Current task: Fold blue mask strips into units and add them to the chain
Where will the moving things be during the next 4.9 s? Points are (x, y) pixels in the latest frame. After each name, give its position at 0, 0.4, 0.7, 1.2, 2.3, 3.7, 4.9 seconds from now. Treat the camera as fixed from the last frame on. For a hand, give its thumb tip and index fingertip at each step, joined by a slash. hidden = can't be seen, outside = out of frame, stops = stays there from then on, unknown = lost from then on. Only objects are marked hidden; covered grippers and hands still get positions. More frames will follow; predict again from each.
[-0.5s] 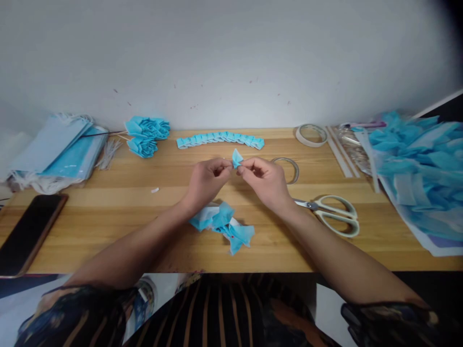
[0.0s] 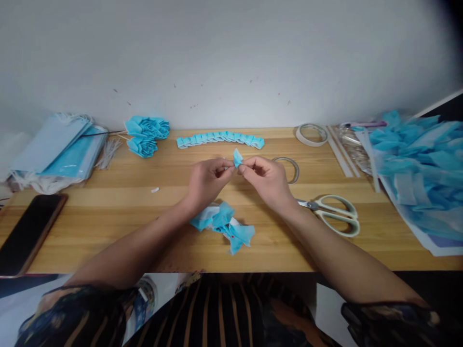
small folded blue mask unit: (238, 159) (232, 157) (232, 162) (235, 167) (233, 165) (235, 169) (228, 163)
left hand: (232, 169)/(234, 174) (228, 166)/(227, 174) (233, 169)/(231, 177) (233, 157)/(228, 163) (227, 157)/(226, 159) (231, 169)/(234, 173) (228, 160)/(224, 166)
right hand: (240, 168)/(239, 172) (244, 165)/(238, 163) (240, 169)/(234, 171) (242, 165)/(243, 171) (240, 167)/(240, 170) (241, 172)/(237, 175) (249, 158)/(246, 158)

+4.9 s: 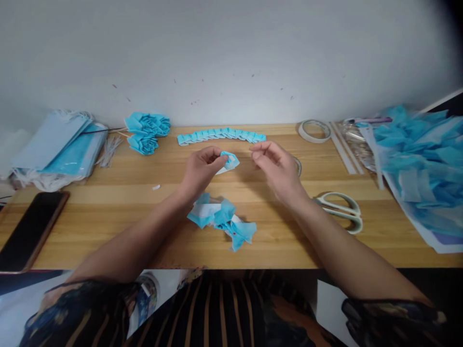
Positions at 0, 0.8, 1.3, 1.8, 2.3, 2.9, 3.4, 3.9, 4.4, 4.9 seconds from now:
small folded blue mask unit: (230, 160) (237, 163) (236, 164) (235, 167) (235, 173) (236, 173) (234, 166) stops
left hand: (230, 157)/(226, 162) (234, 165)/(234, 168) (233, 164)/(231, 170) (237, 163)/(233, 167) (236, 169)/(233, 171) (237, 165)/(236, 167) stops
right hand: (251, 155)/(248, 155) (241, 166)/(242, 172) (241, 168)/(241, 172) (244, 164)/(241, 164) (240, 172)/(241, 174) (242, 171)/(244, 173) (244, 167)/(243, 172) (240, 169)/(242, 173) (242, 169)/(242, 174) (244, 166)/(243, 171)

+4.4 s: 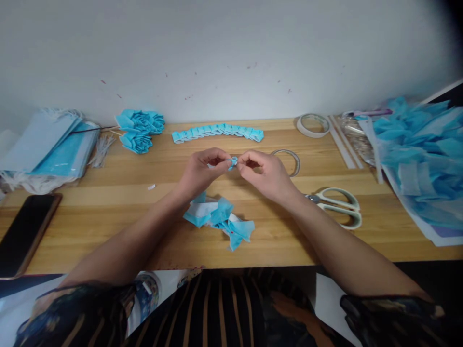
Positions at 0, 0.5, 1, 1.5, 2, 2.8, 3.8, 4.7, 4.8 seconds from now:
small folded blue mask unit: (234, 162) (233, 163) (235, 170) (234, 168) (235, 168) (253, 139) (285, 118) stops
left hand: (232, 163)/(231, 166) (231, 162)/(230, 165) (230, 165)/(230, 168) (231, 159)/(232, 161) (233, 162)/(232, 166) (220, 153)/(220, 157) (154, 186)/(152, 187) (119, 189)/(122, 191) (117, 191)/(121, 184)
right hand: (239, 166)/(239, 171) (241, 163)/(239, 169) (242, 165)/(240, 170) (242, 164)/(241, 169) (241, 164)/(241, 170) (264, 138)/(264, 145) (291, 120)/(296, 125) (294, 123)/(296, 126) (294, 123)/(295, 125)

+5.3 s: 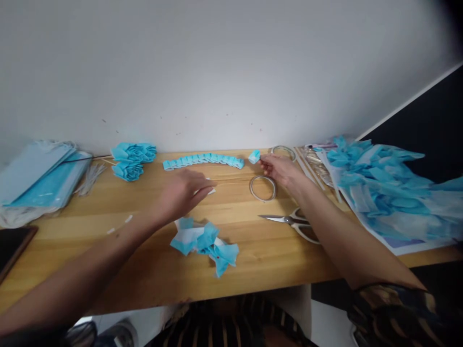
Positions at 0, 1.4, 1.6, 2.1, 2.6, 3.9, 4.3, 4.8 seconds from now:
small folded blue mask unit: (255, 156) (247, 160) stops
chain of folded blue units: (203, 159) (203, 159) (203, 159) (203, 159) (203, 159) (203, 159) (208, 157) (221, 156)
left hand: (211, 185)/(211, 189) (232, 170)/(231, 174) (232, 170)/(236, 168) (229, 168)/(233, 168) (230, 169)/(237, 167) (232, 171)/(237, 170) (234, 170)/(238, 170) (203, 159)/(208, 150)
right hand: (259, 158)/(260, 160) (253, 161)/(251, 162) (252, 160)/(251, 162) (253, 160)/(252, 161) (252, 161)/(251, 163) (255, 159)/(243, 162) (261, 160)/(247, 161) (241, 168)/(241, 149)

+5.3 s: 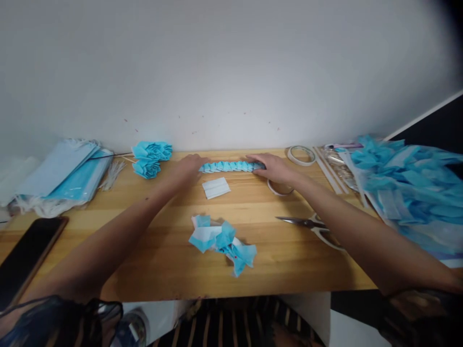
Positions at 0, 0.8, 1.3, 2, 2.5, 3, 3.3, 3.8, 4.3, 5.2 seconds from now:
chain of folded blue units: (228, 167) (213, 166) stops
white and blue rectangular mask strip: (216, 188) (216, 188) (216, 188) (219, 187) (235, 184) (240, 179) (232, 188) (231, 186) (232, 184) (217, 184)
left hand: (198, 169)/(208, 160) (192, 181)/(193, 184) (183, 213)/(182, 219) (209, 192)/(210, 194) (233, 187)/(228, 190) (224, 174)/(229, 174) (236, 193)/(234, 180) (234, 187)/(233, 183) (235, 193)/(231, 175) (212, 183)/(215, 169)
right hand: (254, 170)/(244, 157) (294, 191)/(284, 178) (308, 230)/(295, 208) (272, 214)/(260, 200) (241, 186)/(235, 168) (249, 187)/(248, 186) (241, 197)/(240, 198) (243, 190)/(244, 190) (243, 189)/(244, 181) (284, 176)/(277, 175)

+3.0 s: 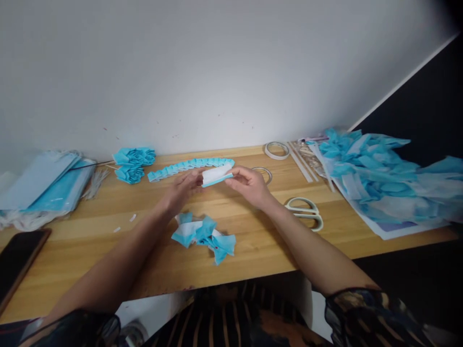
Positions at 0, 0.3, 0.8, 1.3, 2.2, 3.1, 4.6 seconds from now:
white and blue rectangular mask strip: (217, 175) (210, 184) (210, 182) (211, 181) (199, 182) stops
left hand: (202, 172)/(210, 173) (213, 188)/(214, 177) (212, 183)/(214, 180) (214, 188)/(212, 173) (195, 182)/(198, 169) (196, 182)/(198, 172) (196, 183)/(199, 173)
right hand: (225, 181)/(225, 181) (219, 191)/(219, 193) (221, 185)/(223, 185) (222, 185)/(223, 177) (260, 170)/(254, 170) (265, 187)/(263, 188) (263, 186)/(263, 188)

